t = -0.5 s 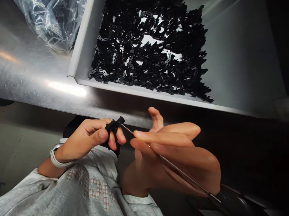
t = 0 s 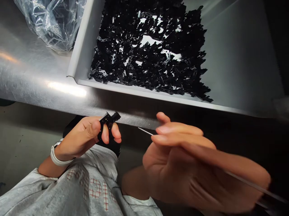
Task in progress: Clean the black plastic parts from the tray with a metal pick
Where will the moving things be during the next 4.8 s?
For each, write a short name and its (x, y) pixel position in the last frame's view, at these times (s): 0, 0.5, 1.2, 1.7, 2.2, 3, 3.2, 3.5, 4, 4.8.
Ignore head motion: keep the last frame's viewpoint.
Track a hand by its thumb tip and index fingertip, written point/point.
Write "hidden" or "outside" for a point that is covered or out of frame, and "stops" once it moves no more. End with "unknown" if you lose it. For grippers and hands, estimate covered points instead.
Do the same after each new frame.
thin metal pick: (199, 158) (142, 124) (138, 122) (139, 119) (136, 121) (138, 123) (140, 124) (144, 126) (147, 130) (120, 163)
bunch of black plastic parts: (108, 123) (112, 130) (114, 130) (114, 129) (115, 135) (115, 133) (115, 133) (114, 132) (114, 130) (109, 121)
left hand: (100, 118)/(100, 147) (105, 121)/(95, 148) (107, 119)/(100, 146) (106, 119)/(101, 145) (113, 125)/(106, 151) (109, 114)/(106, 144) (112, 114)/(107, 142) (113, 114)/(109, 144) (114, 116)/(110, 145) (108, 107)/(105, 129)
right hand: (177, 135)/(160, 139) (118, 124)/(123, 130) (117, 122)/(123, 127) (124, 122)/(125, 126) (113, 139)/(125, 132) (130, 123)/(124, 129) (135, 118)/(123, 126) (117, 124)/(122, 124) (125, 121)/(122, 127) (105, 141)/(104, 133)

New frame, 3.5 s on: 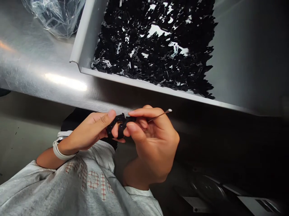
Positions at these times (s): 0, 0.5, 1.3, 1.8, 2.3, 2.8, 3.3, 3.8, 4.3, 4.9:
thin metal pick: (152, 120) (154, 124) (123, 156) (128, 164) (126, 156) (140, 140) (147, 128) (142, 126) (138, 126) (136, 124)
bunch of black plastic parts: (119, 125) (118, 123) (113, 114) (117, 119) (116, 119) (120, 120) (131, 128) (122, 124) (124, 124) (121, 123)
left hand: (119, 107)/(112, 137) (119, 108)/(113, 139) (113, 99)/(108, 122) (119, 104)/(115, 126) (116, 102)/(111, 129) (109, 110)/(106, 138) (121, 125)/(122, 144) (119, 124)/(118, 128) (126, 129)/(127, 125) (118, 127)/(116, 136)
right hand: (122, 118)/(127, 117) (130, 115)/(128, 121) (107, 134)/(108, 126) (110, 134)/(104, 137) (115, 143)/(113, 140) (127, 131)/(119, 131) (134, 124)/(127, 126) (132, 119)/(118, 123) (130, 117)/(115, 117) (124, 115)/(115, 111)

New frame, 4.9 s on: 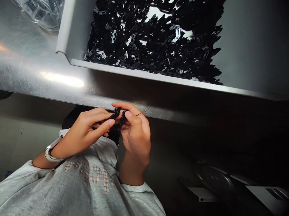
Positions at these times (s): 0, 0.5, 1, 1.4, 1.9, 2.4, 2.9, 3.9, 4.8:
thin metal pick: (135, 117) (133, 118) (138, 122) (143, 126) (144, 119) (139, 117) (138, 118) (144, 122) (149, 121)
bunch of black plastic parts: (119, 118) (118, 118) (122, 120) (124, 120) (121, 121) (121, 123) (120, 122) (122, 124) (125, 124)
left hand: (115, 121)/(114, 131) (113, 123)/(118, 127) (116, 126)/(126, 127) (117, 123)/(120, 133) (119, 127)/(122, 119) (118, 124)/(118, 119) (114, 118)/(117, 120) (110, 120)/(114, 122) (115, 121)/(115, 124)
right hand: (122, 109)/(112, 105) (118, 110)/(113, 107) (117, 117)/(116, 110) (119, 120)/(123, 107) (131, 109)/(122, 111) (131, 114)/(122, 108) (128, 114)/(118, 107) (136, 117)/(123, 105) (137, 115)/(131, 105)

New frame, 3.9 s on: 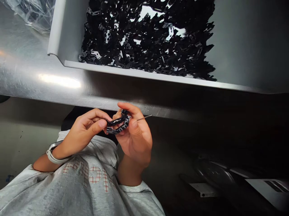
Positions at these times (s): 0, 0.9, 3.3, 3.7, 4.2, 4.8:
left hand: (106, 120)/(111, 122) (110, 121)/(112, 124) (94, 34)/(113, 35) (91, 40)/(100, 51) (87, 23)/(92, 38) (90, 27)/(76, 30)
right hand: (131, 116)/(118, 105) (132, 114)/(126, 104) (97, 128)/(94, 132) (99, 129)/(97, 133) (96, 135)/(94, 137) (112, 126)/(106, 124)

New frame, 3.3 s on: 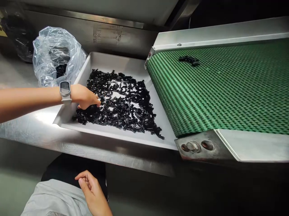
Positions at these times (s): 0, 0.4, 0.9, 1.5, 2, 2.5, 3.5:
thin metal pick: hidden hidden hidden hidden (86, 178) (92, 187) (90, 173)
bunch of black plastic parts: hidden hidden hidden (79, 107) (70, 176) (71, 172) (68, 158)
left hand: (86, 104)/(97, 105) (84, 107)/(89, 112) (82, 101)/(84, 105) (79, 113)/(72, 113) (70, 187)/(75, 177) (64, 171)/(73, 166) (57, 156)/(65, 167)
right hand: (76, 176)/(73, 182) (77, 177)/(76, 183) (73, 185)/(72, 190) (85, 173)/(84, 171) (63, 174)/(64, 168) (75, 172)/(77, 167) (80, 167)/(76, 156)

